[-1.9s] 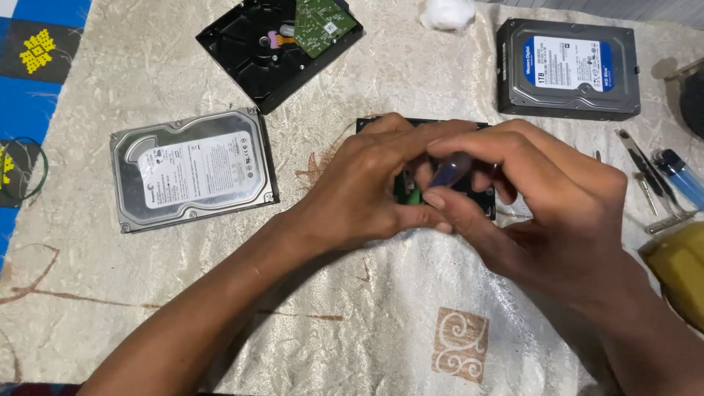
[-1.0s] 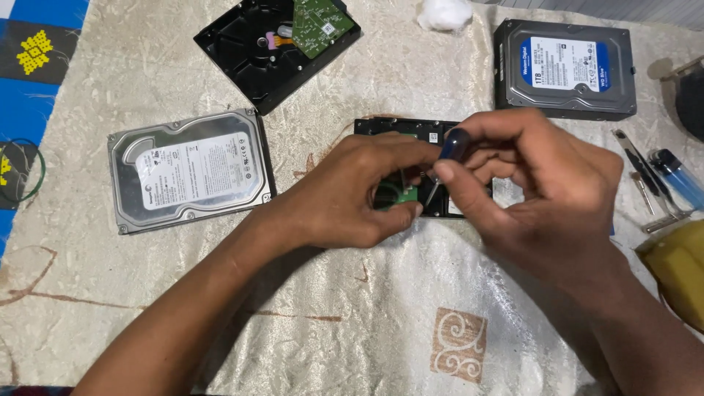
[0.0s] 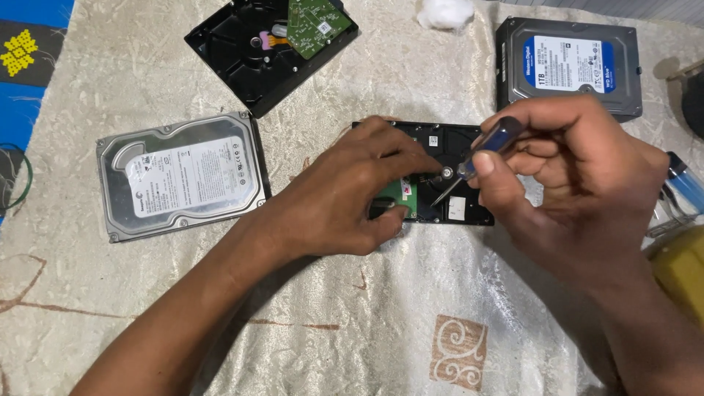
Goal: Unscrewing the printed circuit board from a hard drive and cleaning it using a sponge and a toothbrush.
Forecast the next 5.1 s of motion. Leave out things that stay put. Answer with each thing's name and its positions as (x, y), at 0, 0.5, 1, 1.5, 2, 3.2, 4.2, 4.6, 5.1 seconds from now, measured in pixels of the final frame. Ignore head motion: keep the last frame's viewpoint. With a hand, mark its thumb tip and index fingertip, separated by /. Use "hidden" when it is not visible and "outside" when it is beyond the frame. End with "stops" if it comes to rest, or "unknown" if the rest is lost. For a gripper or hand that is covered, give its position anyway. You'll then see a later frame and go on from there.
black hard drive with green circuit board and white stickers: (422, 173) (423, 168) (425, 99) (501, 154) (416, 75) (538, 138) (324, 76) (345, 96) (405, 179)
screwdriver with translucent dark blue handle: (480, 157) (559, 172) (448, 225) (443, 228) (456, 197) (447, 206) (466, 122) (526, 144) (591, 169)
left hand: (397, 214)/(438, 165) (398, 233)/(427, 95) (409, 123)/(402, 61) (446, 154)/(487, 190) (399, 122)/(371, 25) (466, 225)/(459, 119) (225, 4)/(288, 28) (270, 32)/(305, 47) (385, 107)/(415, 121)
right hand: (480, 146)/(503, 125) (513, 173)/(526, 156) (419, 188)/(390, 178) (473, 159)/(439, 157) (441, 175)/(428, 144) (473, 122)/(461, 119) (431, 131)/(430, 132) (471, 142)/(444, 116) (551, 170)/(563, 169)

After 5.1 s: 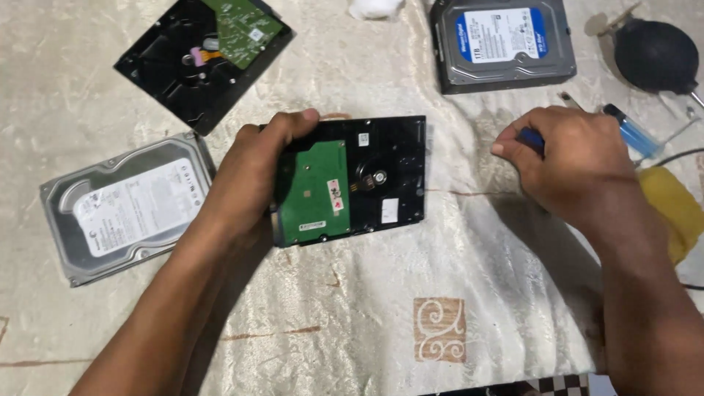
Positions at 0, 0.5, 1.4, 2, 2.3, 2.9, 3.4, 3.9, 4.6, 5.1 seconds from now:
black hard drive with green circuit board and white stickers: (347, 180) (349, 175) (356, 179) (372, 161) (371, 160) (368, 161) (361, 162) stops
screwdriver with translucent dark blue handle: (532, 140) (526, 134) (564, 133) (558, 137) (591, 119) (388, 152) (332, 169) (331, 181) (319, 180) (317, 181)
left hand: (310, 114)/(349, 121) (318, 132)/(312, 129) (329, 257)/(325, 127) (354, 233)/(346, 110) (352, 226)/(346, 109) (326, 237)/(339, 105) (329, 236)/(334, 111) (328, 235)/(335, 117) (331, 237)/(337, 114) (326, 231)/(338, 111)
right hand: (496, 146)/(508, 143) (486, 142)/(494, 134) (546, 137)/(550, 130) (541, 143)/(553, 140) (554, 124)/(573, 95) (379, 143)/(414, 103) (330, 177)/(347, 136) (330, 188)/(340, 153) (304, 196)/(314, 154) (301, 195)/(308, 159)

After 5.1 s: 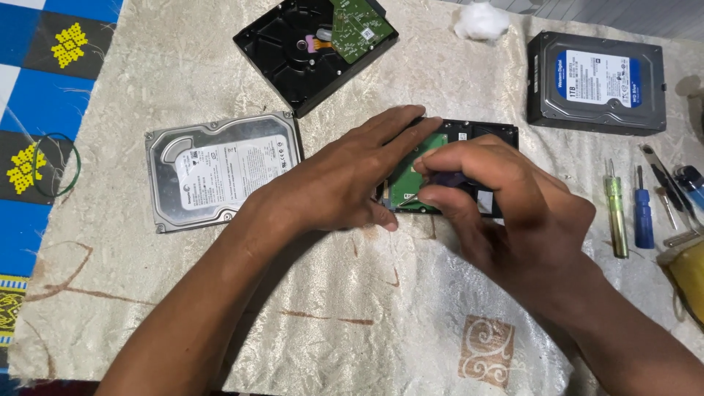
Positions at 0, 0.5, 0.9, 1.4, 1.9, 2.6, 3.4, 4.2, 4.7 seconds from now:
screwdriver with translucent dark blue handle: (440, 181) (445, 168) (444, 178) (415, 188) (441, 163) (440, 169) (454, 171) (638, 129) outside
left hand: (392, 231)/(437, 119) (390, 231)/(431, 117) (395, 230)/(429, 122) (426, 236)/(452, 167) (406, 187)/(397, 190) (445, 205)/(406, 190) (411, 207)/(459, 144) (397, 199)/(392, 201) (403, 213)/(390, 210)
right hand: (418, 192)/(440, 160) (428, 168)/(445, 132) (431, 178)/(437, 154) (420, 176)/(392, 172) (409, 178)/(423, 129) (405, 182)/(428, 139) (409, 164)/(436, 109) (606, 139)/(647, 70) outside

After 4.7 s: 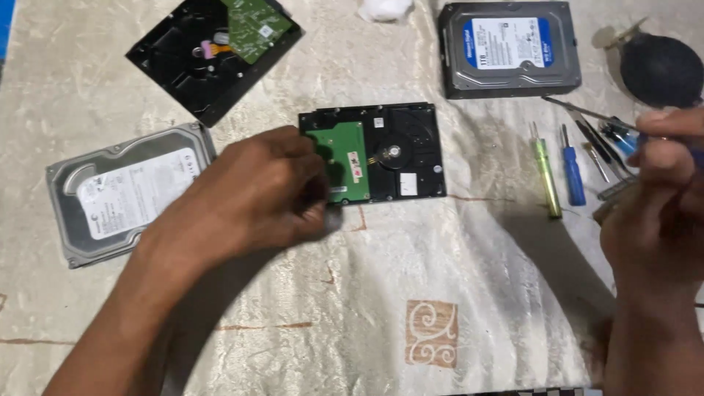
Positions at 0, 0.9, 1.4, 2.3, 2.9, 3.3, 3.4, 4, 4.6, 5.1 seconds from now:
black hard drive with green circuit board and white stickers: (372, 154) (372, 154) (372, 154) (369, 188) (372, 190) stops
screwdriver with translucent dark blue handle: (644, 134) (632, 140) (570, 145) (339, 113) (344, 116) (342, 120) (336, 121) (329, 140) (316, 138) (330, 127)
left hand: (322, 214)/(311, 213) (474, 145)/(471, 138) (323, 228)/(332, 99) (330, 260)/(319, 113) (317, 259)/(320, 117) (317, 259)/(319, 122) (318, 259)/(318, 122) (319, 259)/(323, 128) (321, 258)/(326, 128) (326, 163)/(334, 126)
right hand: (674, 143)/(644, 131) (614, 124)/(681, 103) (570, 139)/(611, 122) (318, 111)/(322, 62) (324, 118)/(339, 64) (324, 124)/(336, 68) (318, 132)/(329, 73) (307, 146)/(312, 98) (307, 155)/(325, 116) (314, 143)/(337, 101)

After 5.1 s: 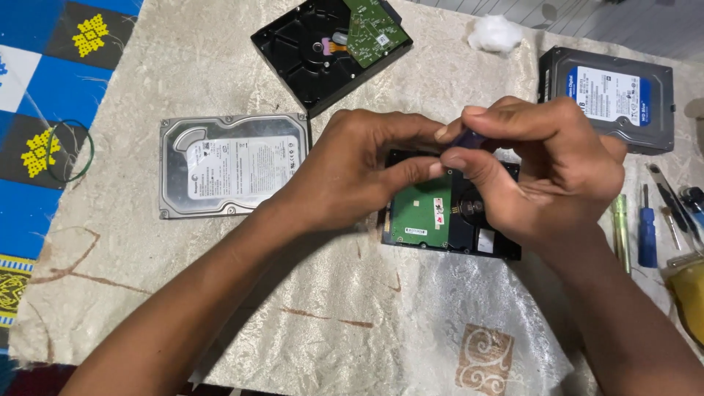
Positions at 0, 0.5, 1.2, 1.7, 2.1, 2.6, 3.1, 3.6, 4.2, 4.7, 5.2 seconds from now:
screwdriver with translucent dark blue handle: (463, 142) (465, 141) (476, 145) (456, 145) (461, 156) (559, 130) outside outside outside (538, 132) (520, 134)
left hand: (441, 173)/(458, 140) (457, 175)/(475, 155) (476, 175)/(449, 157) (449, 179)/(446, 138) (440, 182)/(447, 154) (429, 188)/(433, 169) (447, 175)/(445, 164) (564, 187)/(561, 188) (542, 135)/(538, 133) (446, 207)/(456, 150) (439, 200)/(453, 150)
right hand: (440, 153)/(481, 119) (455, 139)/(489, 118) (449, 135)/(477, 129) (429, 162)/(457, 116) (417, 153)/(441, 110) (533, 120)/(569, 72) outside outside (645, 142)/(676, 127) (519, 121)/(540, 106) (505, 136)/(521, 108)

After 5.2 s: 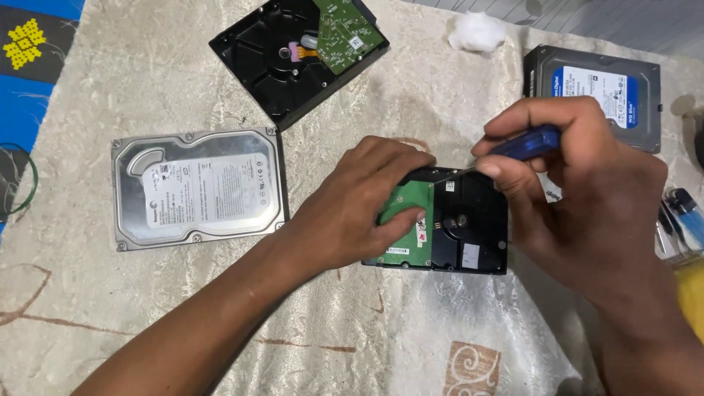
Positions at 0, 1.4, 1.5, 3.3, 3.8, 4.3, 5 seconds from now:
screwdriver with translucent dark blue handle: (503, 154) (480, 171) (481, 171) hidden hidden (686, 120) (428, 168)
left hand: (421, 215)/(433, 162) (454, 184)/(463, 171) (458, 182)/(467, 171) (512, 189)/(512, 175) (624, 184)/(611, 178) (450, 160)/(528, 101) (389, 252)/(411, 159)
right hand: (486, 158)/(504, 123) (469, 180)/(445, 122) (467, 180)/(446, 127) unknown

